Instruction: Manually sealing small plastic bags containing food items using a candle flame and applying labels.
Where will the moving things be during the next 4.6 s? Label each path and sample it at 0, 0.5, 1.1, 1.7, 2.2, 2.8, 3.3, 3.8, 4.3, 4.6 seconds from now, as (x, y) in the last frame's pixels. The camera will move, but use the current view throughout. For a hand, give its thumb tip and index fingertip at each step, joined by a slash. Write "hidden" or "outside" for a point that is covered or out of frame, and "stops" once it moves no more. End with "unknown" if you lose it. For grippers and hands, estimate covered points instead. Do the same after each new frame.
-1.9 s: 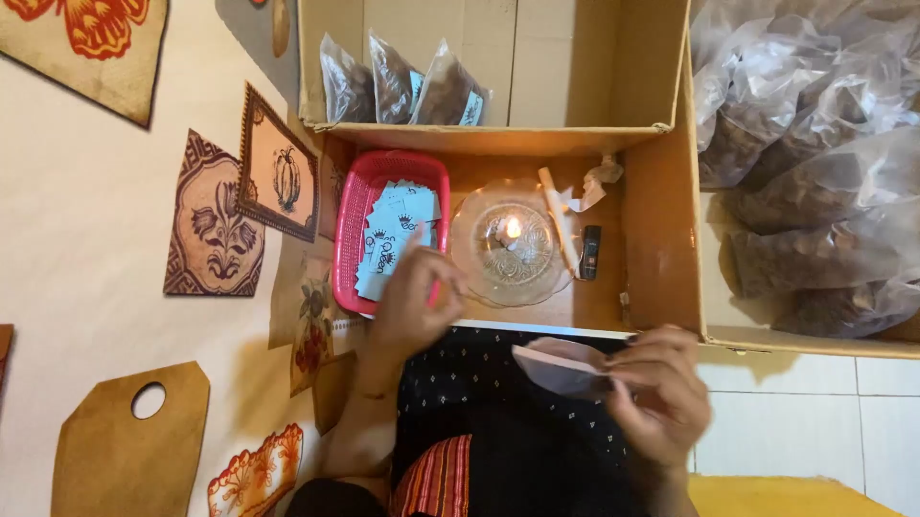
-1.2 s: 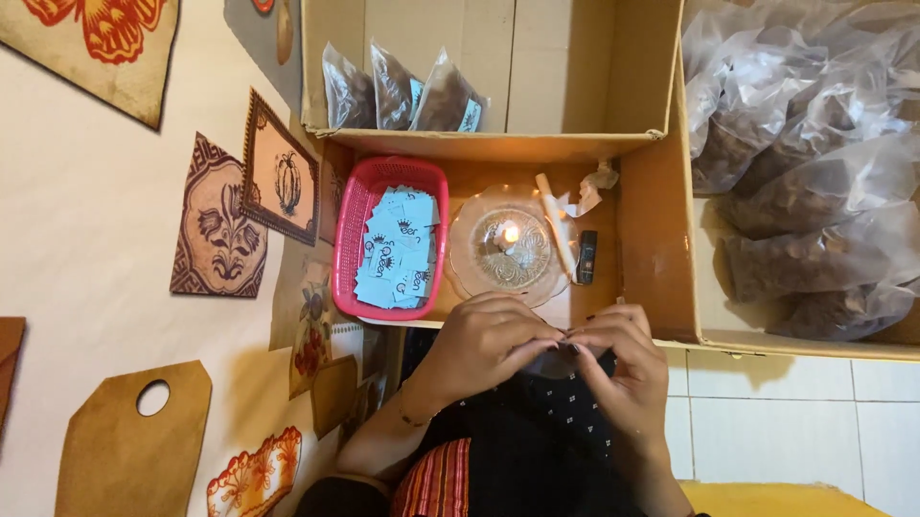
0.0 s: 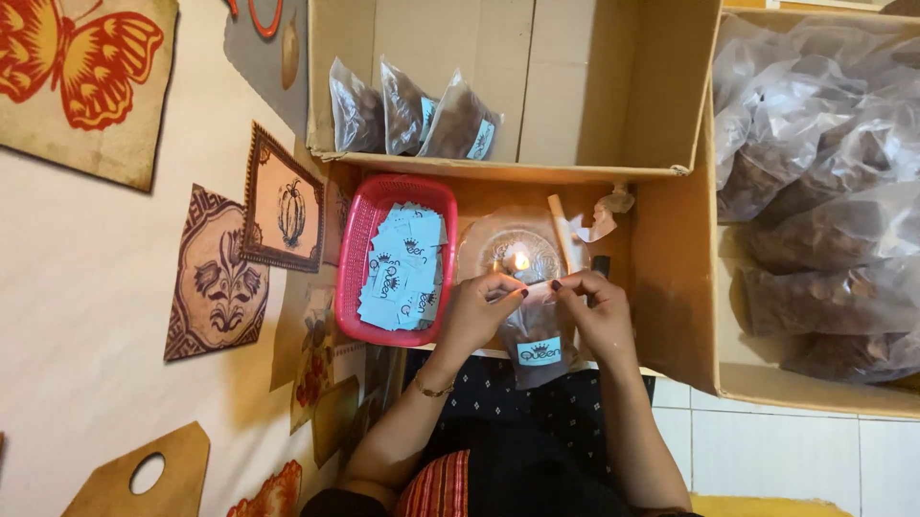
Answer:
left hand: (524, 295)/(526, 286) (517, 289)/(521, 284) (509, 280)/(502, 278) (508, 282)/(501, 281) (502, 282)/(494, 283) (497, 287)/(490, 289) (494, 291)/(487, 293) (513, 280)/(503, 281) stops
right hand: (557, 291)/(555, 284) (548, 279)/(543, 277) (544, 268)/(541, 270) (547, 265)/(543, 268) (542, 265)/(539, 267) (536, 267)/(532, 269) (530, 267)/(528, 276) (560, 266)/(554, 264) stops

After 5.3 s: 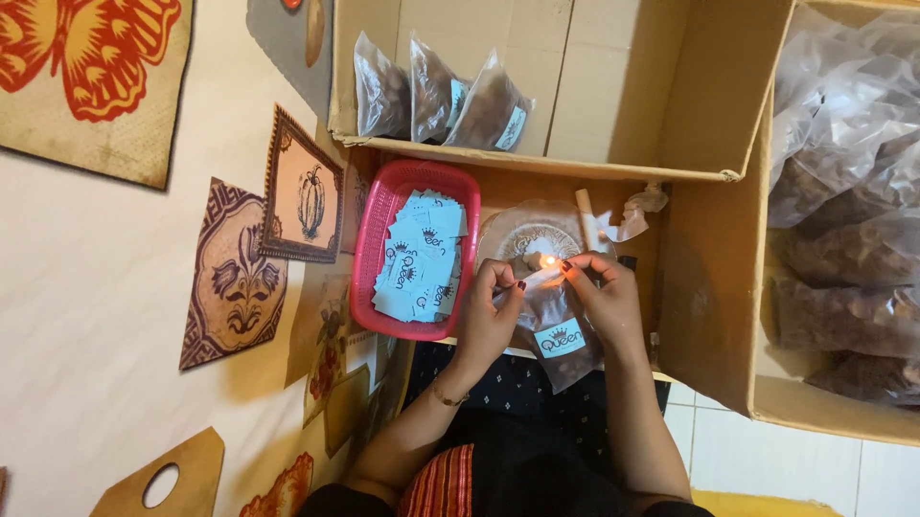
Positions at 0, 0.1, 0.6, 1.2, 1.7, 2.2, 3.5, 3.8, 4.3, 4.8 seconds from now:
small clear food bag with blue Queen label: (555, 333) (554, 333) (552, 337) (551, 341) (564, 349) (575, 357) (591, 373) (584, 373) stops
left hand: (518, 284)/(509, 285) (518, 286)/(508, 288) (513, 290)/(504, 292) (521, 302)/(517, 296) (548, 330)/(551, 328) (562, 347)/(563, 341) (582, 365)/(582, 364) (575, 363)/(576, 363) (570, 361)/(567, 360) (570, 359)/(569, 359)
right hand: (565, 274)/(560, 270) (563, 273)/(559, 271) (559, 274)/(553, 275) (564, 281)/(560, 287) (587, 323)/(586, 314) (601, 338)/(599, 339) (589, 367)/(658, 312) (593, 357)/(628, 311) (576, 361)/(590, 330) (578, 364)/(594, 329)

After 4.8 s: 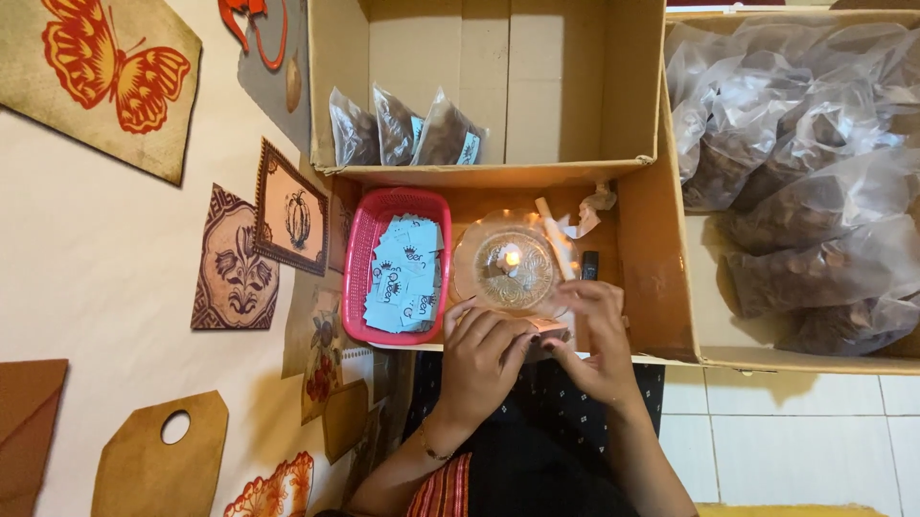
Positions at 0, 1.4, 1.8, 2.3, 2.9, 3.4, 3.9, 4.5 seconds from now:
small clear food bag with blue Queen label: (545, 340) (536, 344) (538, 346) (543, 350) (533, 354) (531, 353) (529, 346) (535, 337)
right hand: (541, 335)/(549, 301) (556, 332)/(575, 297) (544, 338)/(538, 323) (548, 337)/(549, 337) (543, 349)/(556, 315) (539, 341)/(540, 319) (540, 338)/(541, 316) (543, 312)/(542, 315)

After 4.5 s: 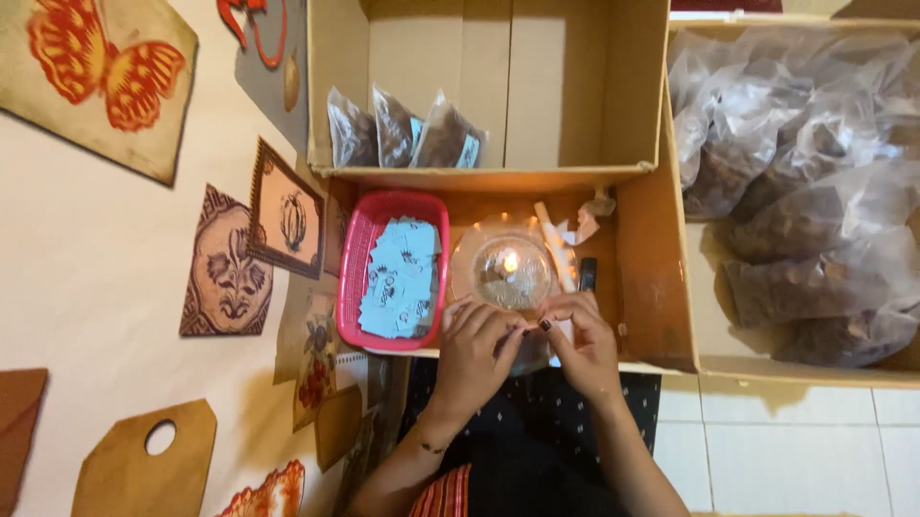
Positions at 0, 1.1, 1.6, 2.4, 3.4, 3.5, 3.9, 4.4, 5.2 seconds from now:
small clear food bag with blue Queen label: (532, 345) (526, 330) (535, 326) (528, 325) (521, 328) stops
left hand: (524, 327)/(522, 328) (484, 294)/(487, 280) (492, 284)/(482, 266) (482, 284)/(473, 271) (475, 291)/(466, 280) (473, 292)/(465, 281) (470, 293)/(462, 284) (470, 294)/(462, 286) (475, 289)/(467, 280)
right hand: (540, 319)/(539, 323) (534, 274)/(531, 278) (548, 269)/(545, 275) (541, 268)/(538, 273) (537, 272)/(533, 274) (536, 271)/(531, 274) (532, 271)/(529, 275) (528, 271)/(526, 278) (535, 271)/(534, 276)

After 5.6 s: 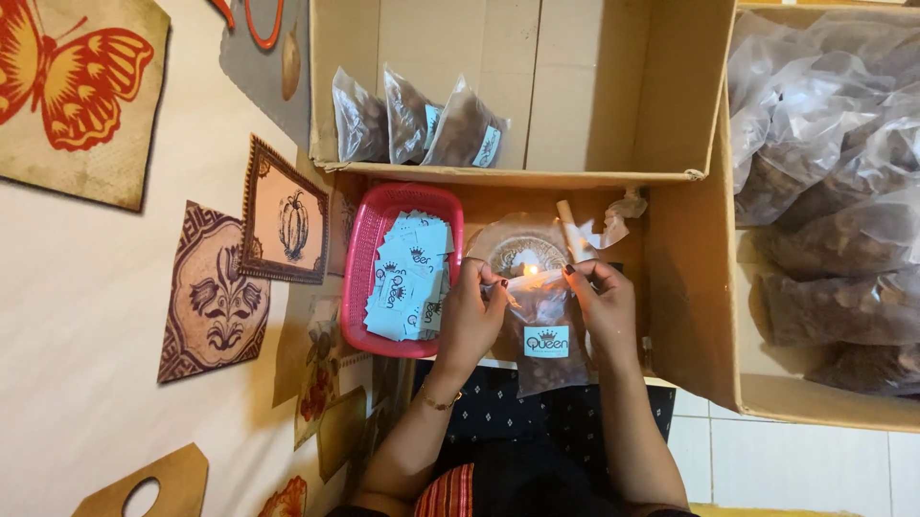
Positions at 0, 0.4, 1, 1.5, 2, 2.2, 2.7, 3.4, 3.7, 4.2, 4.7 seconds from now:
small clear food bag with blue Queen label: (545, 333) (552, 331) (546, 332) (540, 335) (535, 338) (533, 338) (531, 340) (531, 339) (532, 344) (542, 352) (553, 364)
left hand: (497, 290)/(491, 279) (506, 285)/(501, 276) (500, 287)/(493, 278) (494, 291)/(486, 281) (484, 293)/(477, 286) (482, 296)/(474, 288) (480, 297)/(471, 289) (482, 295)/(473, 287) (484, 303)/(477, 294) (521, 329)/(522, 326) (532, 349)/(536, 345)
right hand: (564, 273)/(559, 276) (573, 274)/(568, 277) (567, 272)/(563, 273) (562, 272)/(560, 274) (551, 275)/(550, 274) (548, 276)/(546, 276) (543, 279)/(541, 281) (544, 276)/(543, 282) (549, 282)/(546, 287) (572, 312)/(571, 306) (584, 339)/(579, 314)

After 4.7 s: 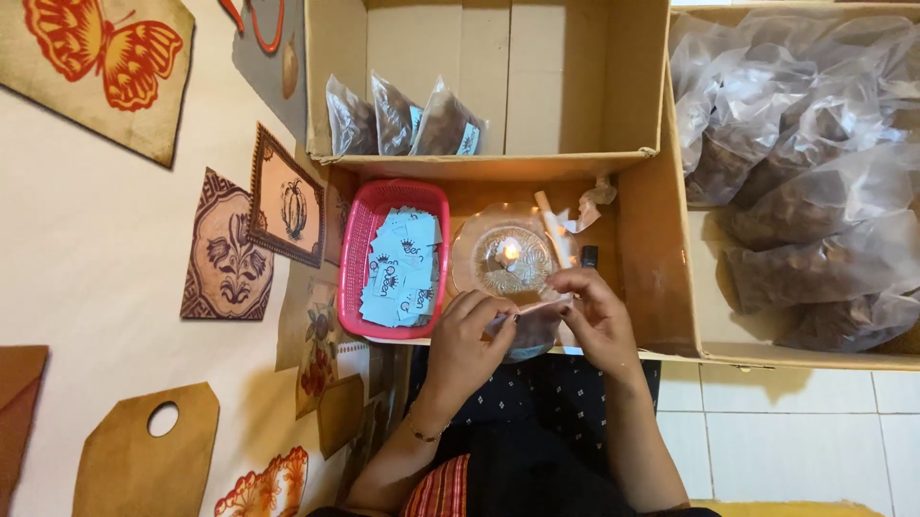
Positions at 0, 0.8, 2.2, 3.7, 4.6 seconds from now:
small clear food bag with blue Queen label: (532, 329) (532, 331) (533, 332) (527, 314) (525, 312)
left hand: (512, 316)/(516, 312) (511, 320)/(516, 316) (512, 321)/(516, 318) (501, 270)/(500, 270) (494, 266)/(495, 264)
right hand: (559, 304)/(553, 283) (529, 345)/(558, 262) (526, 324)/(527, 305) (541, 259)/(534, 263) (535, 255)/(529, 256)

